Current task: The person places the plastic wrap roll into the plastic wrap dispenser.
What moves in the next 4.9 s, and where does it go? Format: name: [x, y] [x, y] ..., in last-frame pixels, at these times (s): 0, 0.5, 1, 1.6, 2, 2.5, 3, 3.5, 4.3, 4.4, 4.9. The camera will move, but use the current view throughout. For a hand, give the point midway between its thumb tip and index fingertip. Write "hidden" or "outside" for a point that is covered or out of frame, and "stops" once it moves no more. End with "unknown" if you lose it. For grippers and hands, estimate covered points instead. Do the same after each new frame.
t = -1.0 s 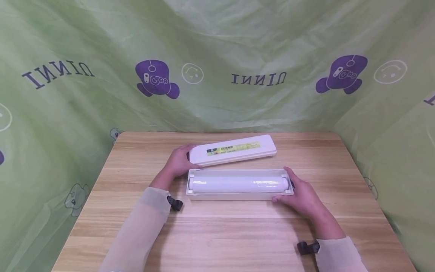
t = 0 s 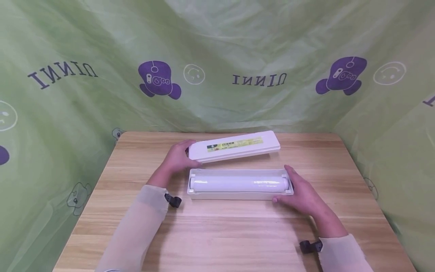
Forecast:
white dispenser lid with yellow-green label: [235, 146] [234, 148] [236, 150] [236, 153] [237, 154] [238, 156] [239, 158] [240, 161] [240, 166] [240, 167] [241, 171]
left hand: [198, 154] [197, 154] [198, 156] [197, 156] [197, 157] [197, 158] [198, 159] [198, 162] [197, 169] [197, 169] [197, 173]
right hand: [281, 181] [281, 173] [282, 162] [280, 153] [277, 153] [276, 157] [279, 158] [281, 162] [281, 168] [281, 169] [282, 173]

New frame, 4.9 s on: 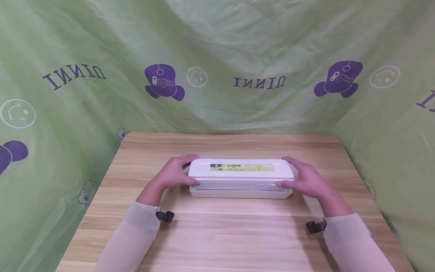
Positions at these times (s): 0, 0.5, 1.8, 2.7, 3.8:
left hand: [199, 171] [199, 174] [199, 177] [200, 177] [200, 181]
right hand: [281, 171] [282, 174] [282, 178] stops

